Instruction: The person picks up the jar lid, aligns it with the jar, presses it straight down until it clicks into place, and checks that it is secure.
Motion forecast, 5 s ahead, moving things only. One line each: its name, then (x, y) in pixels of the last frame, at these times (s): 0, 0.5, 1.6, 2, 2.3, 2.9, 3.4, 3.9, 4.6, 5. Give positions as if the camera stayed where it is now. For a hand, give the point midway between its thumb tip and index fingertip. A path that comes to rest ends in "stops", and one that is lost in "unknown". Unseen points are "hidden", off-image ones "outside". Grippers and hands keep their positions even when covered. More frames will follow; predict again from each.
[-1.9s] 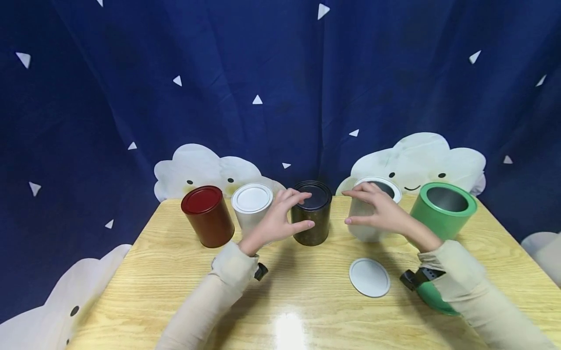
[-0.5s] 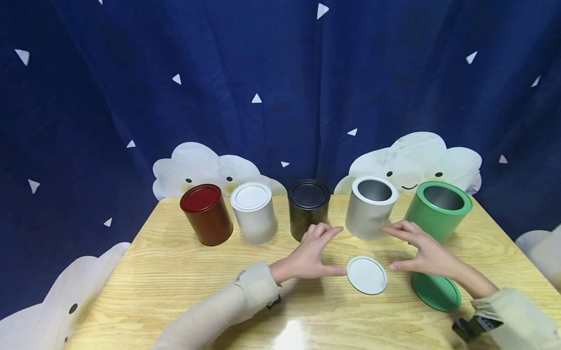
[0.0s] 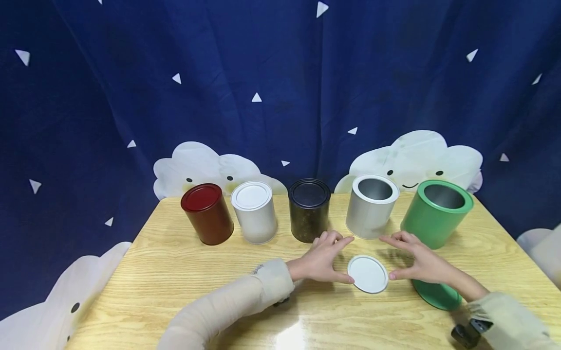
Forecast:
white round lid: (368, 274) (368, 274) (369, 272) (375, 264) (381, 253) (386, 221) (383, 199) (380, 187) (376, 187) (375, 187)
left hand: (356, 260) (358, 268) (362, 272) (367, 262) (370, 250) (373, 222) (373, 201) (371, 188) stops
right hand: (385, 258) (381, 270) (379, 272) (385, 264) (391, 252) (398, 224) (395, 200) (390, 187) stops

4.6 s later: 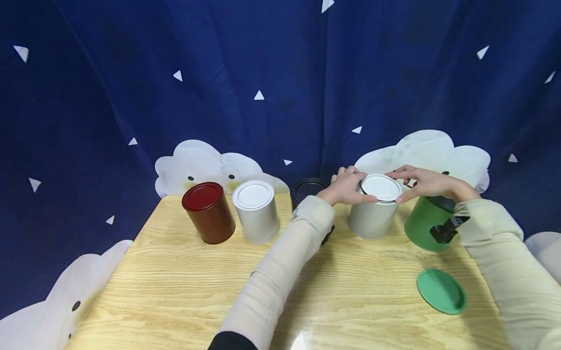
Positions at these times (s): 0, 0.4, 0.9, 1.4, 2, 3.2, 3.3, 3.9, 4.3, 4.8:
left hand: (374, 187) (372, 189) (373, 191) (373, 195) (381, 187) (410, 220) (412, 223) (426, 252) (428, 265) (423, 280)
right hand: (392, 187) (391, 188) (391, 190) (392, 193) (407, 190) (464, 234) (466, 237) (461, 267) (453, 286) (448, 288)

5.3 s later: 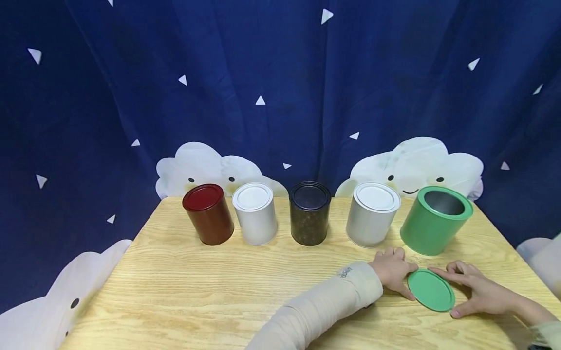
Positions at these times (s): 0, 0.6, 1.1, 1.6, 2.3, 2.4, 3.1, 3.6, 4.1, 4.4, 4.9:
green round lid: (431, 290) (434, 286) (443, 275) (452, 260) (461, 230) (462, 227) (455, 204) (449, 199) stops
left hand: (420, 285) (425, 281) (429, 266) (435, 252) (446, 227) (446, 224) (442, 202) (438, 198) stops
right hand: (441, 290) (444, 286) (453, 273) (460, 260) (469, 229) (470, 225) (462, 202) (457, 198) stops

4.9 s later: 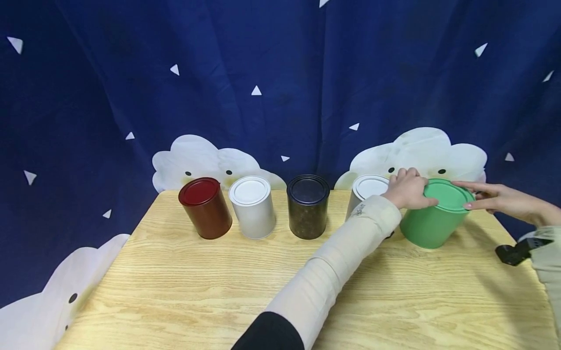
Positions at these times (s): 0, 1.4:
left hand: (436, 193) (417, 204)
right hand: (458, 191) (455, 207)

